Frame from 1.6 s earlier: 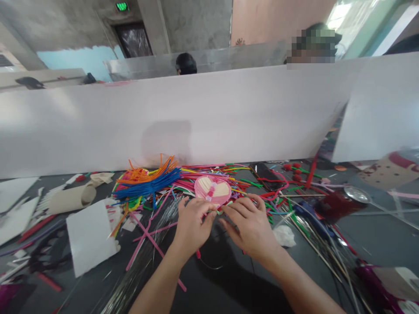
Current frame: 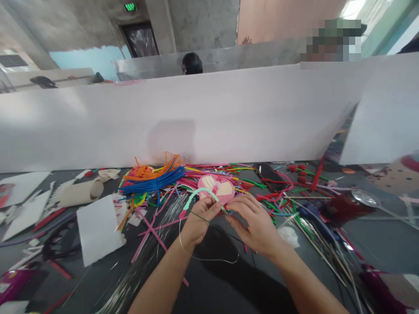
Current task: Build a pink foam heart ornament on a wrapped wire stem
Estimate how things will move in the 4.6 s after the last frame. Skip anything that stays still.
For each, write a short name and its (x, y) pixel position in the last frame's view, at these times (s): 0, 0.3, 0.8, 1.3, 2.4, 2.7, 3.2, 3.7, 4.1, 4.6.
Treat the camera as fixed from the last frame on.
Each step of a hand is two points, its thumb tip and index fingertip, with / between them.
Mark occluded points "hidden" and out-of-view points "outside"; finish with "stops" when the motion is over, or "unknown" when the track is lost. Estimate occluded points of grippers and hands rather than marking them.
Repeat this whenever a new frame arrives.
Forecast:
mint-green wrapped wire stem with pink tip: (204, 190) (203, 186) (204, 187) (211, 191) (220, 198) (208, 196) (202, 199) (202, 204) (201, 202) (200, 201)
left hand: (223, 202)/(221, 207) (222, 201)/(218, 206) (222, 201)/(217, 205) (224, 205)/(219, 207) (229, 211)/(227, 219) (227, 209)/(228, 210) (227, 209)/(223, 212) (227, 211)/(224, 218) (226, 209)/(224, 215) (224, 208)/(222, 213)
right hand: (230, 216)/(225, 211) (229, 224)/(225, 217) (227, 218)/(222, 218) (227, 219)/(222, 221) (230, 206)/(232, 213) (232, 208)/(233, 213) (231, 213)/(231, 216) (226, 209)/(229, 214) (227, 210)/(224, 213) (224, 220)/(222, 221)

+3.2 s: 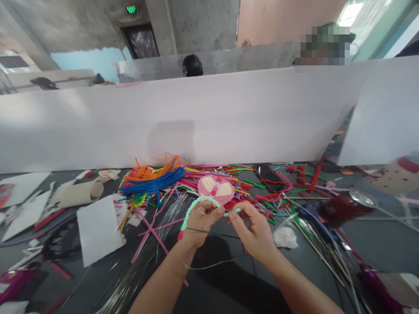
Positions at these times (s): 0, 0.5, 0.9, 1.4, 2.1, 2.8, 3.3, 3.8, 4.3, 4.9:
left hand: (226, 209)/(223, 212) (227, 211)/(224, 218) (226, 209)/(224, 215) (224, 208)/(222, 213) (219, 200)/(218, 205) (222, 203)/(219, 206) (225, 206)/(224, 213) (228, 208)/(225, 215) (223, 204)/(221, 208) (226, 205)/(224, 213)
right hand: (231, 213)/(230, 216) (226, 209)/(229, 214) (227, 210)/(224, 213) (224, 220)/(221, 221) (231, 216)/(224, 211) (230, 216)/(222, 214) (230, 212)/(231, 219) (231, 206)/(232, 216) (231, 218)/(227, 221) (232, 211)/(230, 215)

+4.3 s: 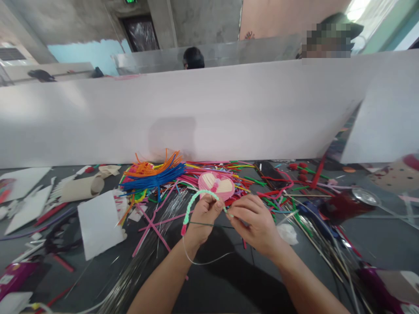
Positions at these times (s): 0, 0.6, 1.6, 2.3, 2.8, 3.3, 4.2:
right hand: (231, 214)/(227, 218) (232, 208)/(231, 211) (227, 216)/(227, 221) (233, 211)/(226, 205) (233, 213)/(226, 211) (229, 217)/(225, 214) (232, 207)/(232, 210)

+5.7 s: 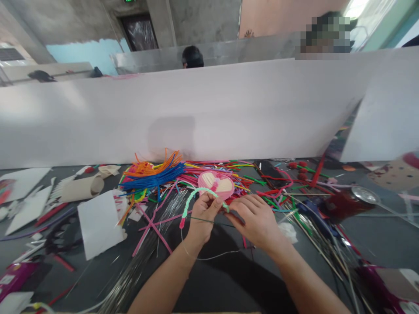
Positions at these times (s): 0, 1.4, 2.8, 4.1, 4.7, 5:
mint-green wrapped wire stem with pink tip: (202, 189) (194, 188) (209, 182) (248, 206) stops
left hand: (222, 197)/(218, 203) (214, 194)/(213, 198) (222, 197)/(223, 201) (231, 254)/(230, 256) (231, 249)/(228, 253) (230, 249)/(228, 254)
right hand: (228, 211)/(230, 211) (232, 210)/(228, 209) (228, 213)/(232, 217) (245, 229)/(238, 225) (249, 227)/(244, 233) (249, 228)/(241, 225)

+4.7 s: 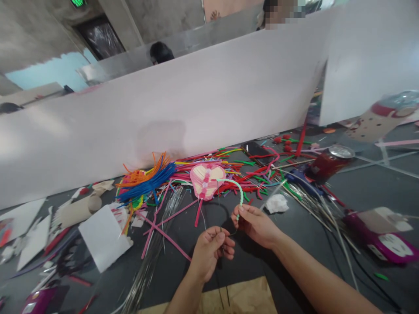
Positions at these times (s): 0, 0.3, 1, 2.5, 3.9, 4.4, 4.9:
mint-green wrapped wire stem with pink tip: (240, 188) (238, 188) (239, 189) (232, 189) (224, 188) (224, 189) (218, 190)
left hand: (226, 231)/(226, 235) (225, 231)/(227, 236) (226, 232)/(228, 236) (213, 224)/(213, 219) (232, 209)/(229, 213) stops
right hand: (238, 207)/(236, 213) (239, 208)/(233, 207) (237, 209)/(234, 210) (229, 217)/(229, 220) (230, 216)/(230, 223) (232, 214)/(230, 222) (240, 207)/(234, 206)

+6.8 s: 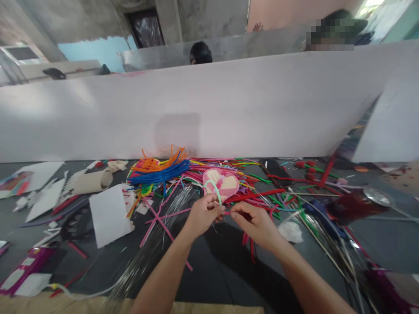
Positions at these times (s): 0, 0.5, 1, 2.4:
mint-green wrapped wire stem with pink tip: (215, 187) (219, 188) (221, 192) (223, 191)
dark pink pipe cleaner: (252, 239) (251, 238) (250, 249) (237, 246)
left hand: (227, 206)/(219, 207) (229, 214)/(225, 212) (230, 206)/(229, 211) (223, 205)/(224, 201)
right hand: (233, 213)/(230, 217) (240, 205)/(234, 201) (233, 212)/(229, 212) (235, 210)/(230, 211)

